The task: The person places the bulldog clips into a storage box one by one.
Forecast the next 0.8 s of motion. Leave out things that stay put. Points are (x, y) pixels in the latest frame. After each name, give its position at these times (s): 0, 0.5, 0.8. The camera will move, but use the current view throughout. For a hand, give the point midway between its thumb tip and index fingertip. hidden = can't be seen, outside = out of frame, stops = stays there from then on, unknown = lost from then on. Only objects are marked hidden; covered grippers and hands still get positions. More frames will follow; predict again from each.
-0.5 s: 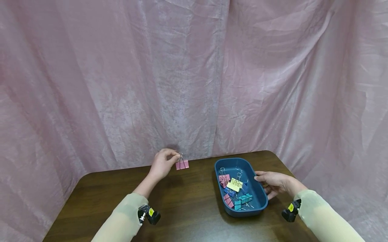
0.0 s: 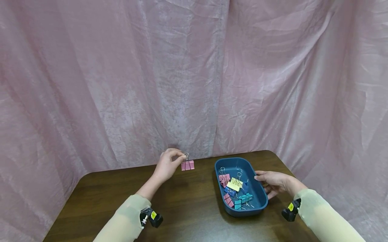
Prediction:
pink bulldog clip: (188, 165) (194, 166) (199, 165)
left hand: (184, 157) (190, 157) (196, 157)

